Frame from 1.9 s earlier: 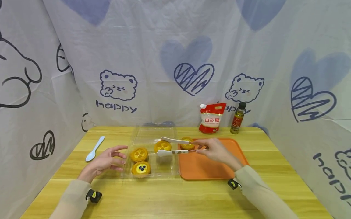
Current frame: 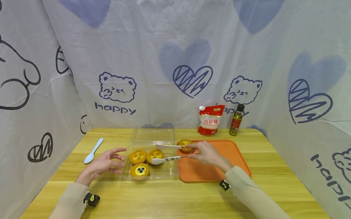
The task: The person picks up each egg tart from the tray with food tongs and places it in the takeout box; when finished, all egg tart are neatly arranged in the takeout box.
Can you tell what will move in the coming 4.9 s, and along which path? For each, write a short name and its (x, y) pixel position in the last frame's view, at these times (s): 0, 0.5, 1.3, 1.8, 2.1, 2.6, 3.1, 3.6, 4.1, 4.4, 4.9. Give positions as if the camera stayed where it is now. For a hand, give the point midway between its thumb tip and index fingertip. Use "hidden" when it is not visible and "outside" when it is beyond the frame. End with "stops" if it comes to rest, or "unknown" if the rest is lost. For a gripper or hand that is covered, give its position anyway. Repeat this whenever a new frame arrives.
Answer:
white-tipped food tongs: (181, 152) (187, 152) (199, 149) (208, 148) (211, 148) (210, 148) (208, 147) (208, 148) (209, 146) (208, 146) (204, 146)
yellow egg tart: (185, 145) (185, 145) (185, 145) (185, 145) (185, 145) (185, 145) (184, 145) (185, 145) (184, 143) (182, 142) (177, 142)
right hand: (185, 150) (190, 151) (201, 147) (209, 147) (212, 147) (211, 147) (209, 146) (209, 146) (210, 145) (209, 145) (206, 144)

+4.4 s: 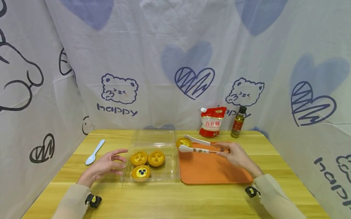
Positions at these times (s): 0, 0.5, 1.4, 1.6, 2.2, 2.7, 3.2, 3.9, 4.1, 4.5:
white-tipped food tongs: (210, 148) (206, 148) (197, 151) (196, 152) (191, 155) (189, 155) (190, 156) (193, 155) (194, 155) (198, 156)
yellow egg tart: (184, 144) (179, 144) (170, 154) (170, 157) (167, 167) (167, 169) stops
right hand: (211, 147) (208, 146) (200, 148) (199, 149) (194, 150) (192, 151) (193, 151) (196, 151) (197, 151) (200, 152)

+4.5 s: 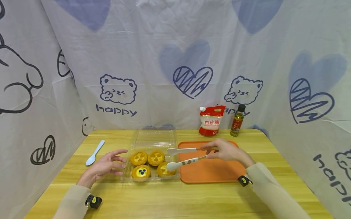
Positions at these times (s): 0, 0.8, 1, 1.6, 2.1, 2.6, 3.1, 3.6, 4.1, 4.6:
white-tipped food tongs: (197, 155) (211, 153) (216, 153) (224, 153) (231, 152) (239, 151) (249, 154) (257, 155) (261, 157) (259, 158)
right hand: (199, 151) (214, 151) (218, 152) (226, 152) (232, 151) (240, 152) (250, 156) (256, 158) (261, 159) (258, 160)

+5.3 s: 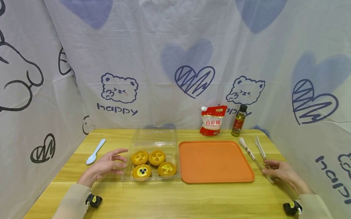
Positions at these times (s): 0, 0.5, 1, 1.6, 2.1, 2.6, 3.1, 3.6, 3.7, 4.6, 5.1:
left hand: (128, 154) (128, 154) (128, 154) (129, 154) (130, 147) (131, 141) (132, 137) (135, 137) (135, 137) (133, 132) (131, 130)
right hand: (258, 162) (257, 163) (257, 163) (256, 159) (235, 153) (204, 153) (187, 149) (179, 140) (178, 140) (177, 135) (178, 131)

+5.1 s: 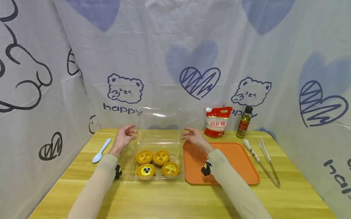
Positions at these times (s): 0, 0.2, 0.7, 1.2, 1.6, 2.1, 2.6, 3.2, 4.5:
left hand: (136, 130) (137, 129) (136, 131) (136, 135) (135, 138) (133, 143) (133, 147) (132, 151) (130, 159)
right hand: (182, 132) (181, 132) (180, 134) (181, 136) (182, 137) (181, 143) (182, 148) (181, 153) (180, 162)

